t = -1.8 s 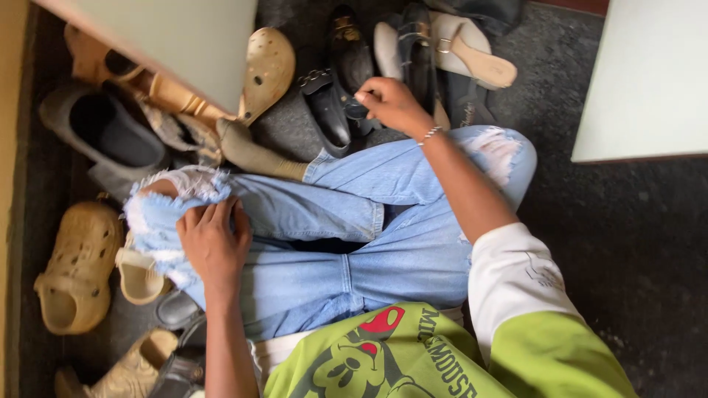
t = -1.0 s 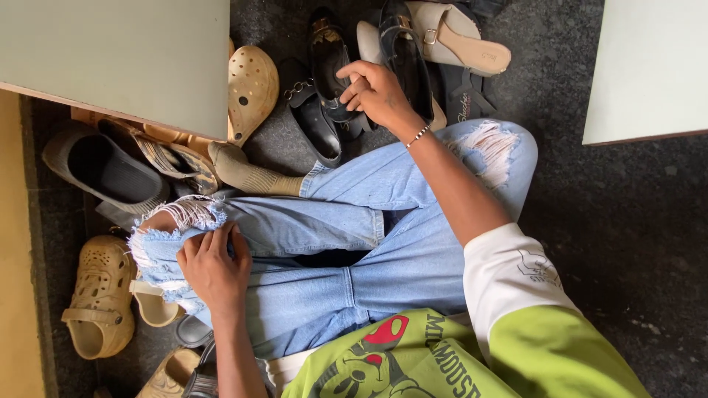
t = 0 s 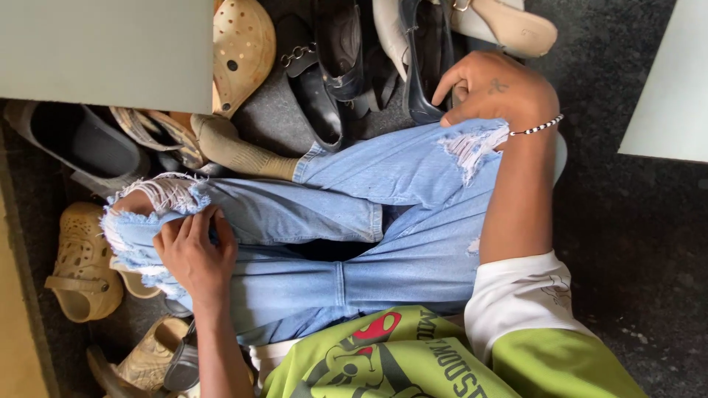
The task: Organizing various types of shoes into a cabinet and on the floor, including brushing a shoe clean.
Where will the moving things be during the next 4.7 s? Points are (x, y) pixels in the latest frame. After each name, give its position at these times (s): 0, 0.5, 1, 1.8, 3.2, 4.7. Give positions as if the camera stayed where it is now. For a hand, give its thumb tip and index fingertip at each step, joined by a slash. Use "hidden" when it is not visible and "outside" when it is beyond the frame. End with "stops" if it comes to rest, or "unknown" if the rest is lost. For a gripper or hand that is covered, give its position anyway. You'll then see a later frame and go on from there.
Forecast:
black loafer with gold ornament: (340, 42) (340, 42) (340, 42) (340, 42) (339, 45) (314, 70)
black loafer with gold ornament: (427, 55) (420, 58) (412, 56) (412, 53) (399, 62) (399, 62)
left hand: (219, 213)/(215, 208) (223, 219)/(218, 213) (223, 226)/(218, 218) (227, 232)/(221, 223) (232, 232)/(226, 222) (241, 245)/(230, 239)
right hand: (449, 124)/(441, 101) (419, 104)/(418, 90) (404, 92)/(402, 89) (399, 107)/(401, 76) (349, 94)/(349, 83) (327, 130)/(335, 120)

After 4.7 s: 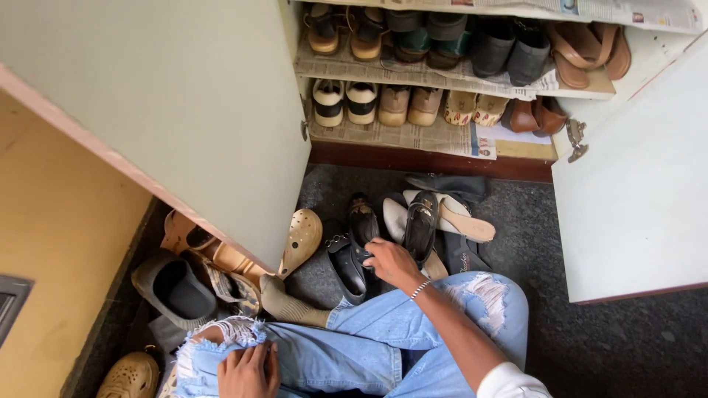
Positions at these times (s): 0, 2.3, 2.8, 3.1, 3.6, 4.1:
black loafer with gold ornament: (420, 227) (420, 227) (428, 238) (424, 245) (424, 238) (422, 243)
right hand: (366, 263)/(373, 257) (455, 112)/(454, 109) (408, 275)/(413, 247) (412, 281)/(416, 267) (417, 268)/(418, 263) (419, 272)/(415, 264)

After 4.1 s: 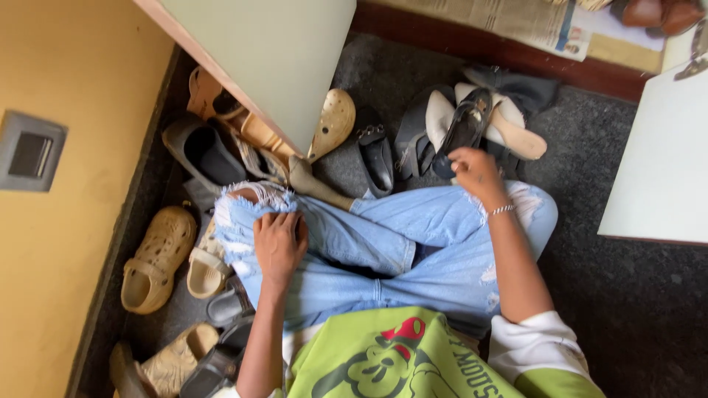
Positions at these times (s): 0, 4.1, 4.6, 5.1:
left hand: (302, 221)/(298, 214) (311, 216)/(302, 210) (307, 208)/(302, 201) (304, 207)/(301, 199)
right hand: (454, 165)/(450, 156) (450, 124)/(452, 107) (421, 173)/(424, 163) (423, 172)/(426, 163)

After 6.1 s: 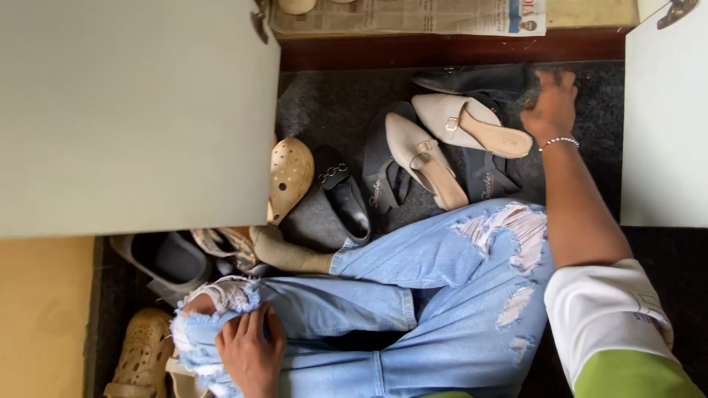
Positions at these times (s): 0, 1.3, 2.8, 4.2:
black loafer with silver chain: (476, 82) (378, 169) (368, 183) (347, 186)
black loafer with silver chain: (342, 197) (342, 197) (345, 210) (315, 223)
left hand: (270, 310)/(264, 302) (285, 326)/(279, 317) (369, 248)/(365, 241) (357, 254)/(356, 235)
right hand: (530, 100)/(540, 70) (381, 220)/(396, 206) (382, 228)/(385, 209) (481, 160)/(504, 170)

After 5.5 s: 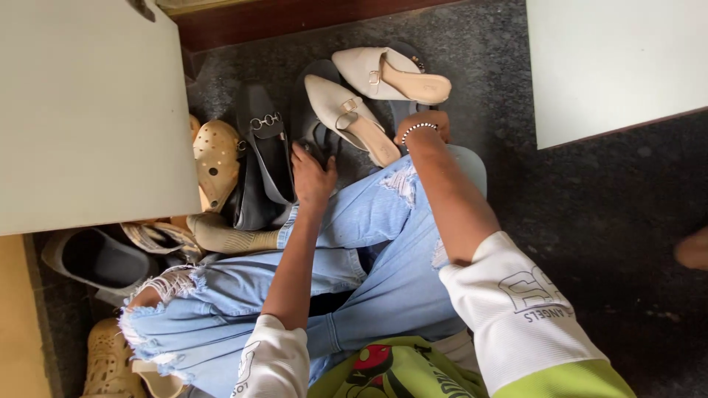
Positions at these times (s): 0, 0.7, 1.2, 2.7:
grey embellished flat sandal: (316, 122) (330, 127) (309, 150) (278, 167)
grey embellished flat sandal: (405, 106) (406, 104) (387, 113) (356, 122)
left hand: (335, 159)/(297, 139) (350, 163)/(308, 135) (293, 167)/(270, 151) (285, 218)/(273, 196)
right hand: (404, 134)/(418, 122) (401, 130)/(415, 125) (380, 119)/(424, 114) (414, 113)/(430, 83)

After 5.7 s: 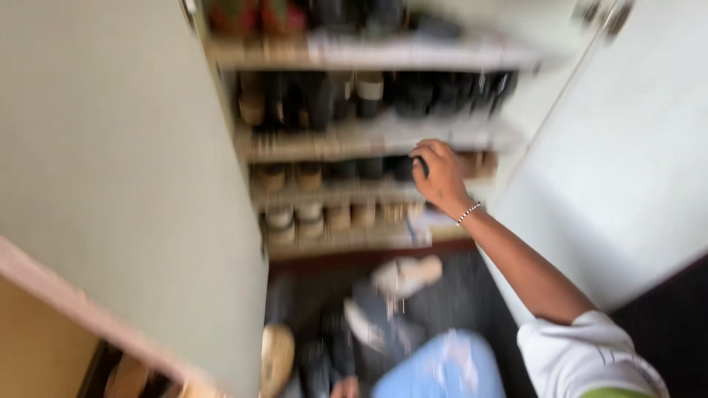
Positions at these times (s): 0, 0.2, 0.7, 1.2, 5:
grey embellished flat sandal: (386, 322) (386, 322) (368, 312) (376, 302) hidden
left hand: (353, 378)/(355, 370) (357, 354)/(360, 349) (358, 356)/(360, 347) (357, 367)/(359, 358) (367, 347)/(366, 343)
right hand: (420, 159)/(418, 151) (416, 264)/(413, 248) (405, 307)/(413, 292) (396, 324)/(413, 289) (411, 240)/(411, 229)

